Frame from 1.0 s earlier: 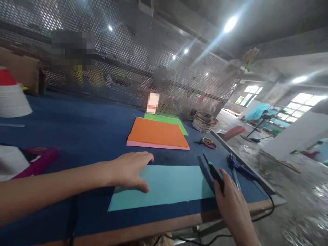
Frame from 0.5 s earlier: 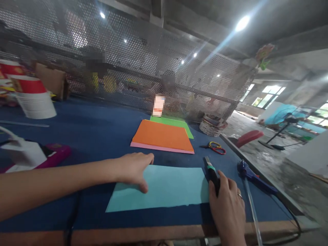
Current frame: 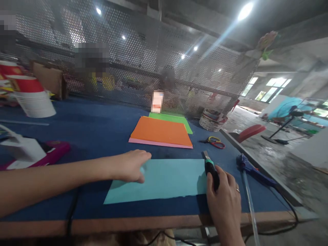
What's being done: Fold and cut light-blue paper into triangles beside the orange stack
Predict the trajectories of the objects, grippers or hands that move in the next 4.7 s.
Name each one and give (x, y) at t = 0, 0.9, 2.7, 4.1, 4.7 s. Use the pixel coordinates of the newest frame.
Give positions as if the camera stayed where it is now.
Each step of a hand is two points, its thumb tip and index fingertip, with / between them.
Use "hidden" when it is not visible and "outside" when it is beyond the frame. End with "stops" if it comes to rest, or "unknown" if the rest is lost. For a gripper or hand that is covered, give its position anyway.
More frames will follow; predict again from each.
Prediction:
light-blue paper strip: (160, 179) (148, 136) (67, 133) stops
light-blue paper strip: hidden (161, 170) (152, 135) (145, 143) (145, 144)
black and green utility knife: (212, 174) (214, 175) (214, 181) stops
red and yellow scissors: (214, 142) (214, 142) hidden (167, 137) (168, 138)
left hand: (142, 180)/(145, 167) (140, 131)/(141, 124) (154, 118)/(157, 119) (142, 122)/(147, 123) (142, 123)/(148, 124)

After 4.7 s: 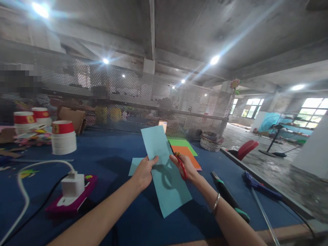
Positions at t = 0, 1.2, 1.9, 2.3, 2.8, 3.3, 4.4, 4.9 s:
light-blue paper strip: (164, 170) (165, 171) (165, 173) (165, 173) (166, 176) (163, 174) (162, 192) (155, 195)
red and yellow scissors: (179, 163) (181, 165) (180, 166) (182, 165) (212, 161) hidden (225, 167) (225, 167)
left hand: (160, 152)/(163, 152) (161, 153)/(163, 153) (161, 153)/(163, 154) (161, 154)/(163, 155) (162, 157)/(164, 158) (157, 156)/(159, 157) (139, 182)/(134, 166) (166, 228)/(176, 204)
right hand: (168, 158)/(168, 156) (168, 159)/(169, 157) (168, 160)/(169, 157) (169, 160)/(170, 158) (205, 159)/(206, 156) (210, 174)/(209, 166) (189, 203)/(176, 201) (185, 218)/(175, 207)

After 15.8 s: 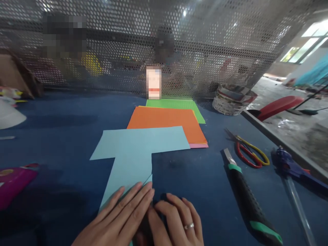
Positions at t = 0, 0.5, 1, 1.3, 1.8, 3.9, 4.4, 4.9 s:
light-blue paper strip: (129, 182) (129, 183) (129, 182) (129, 182) (128, 189) (127, 199) (124, 201) (121, 204)
left hand: (139, 233)/(154, 197) (130, 229)/(149, 196) (130, 225)/(151, 194) (131, 228)/(151, 195) (125, 232)/(149, 202) unknown

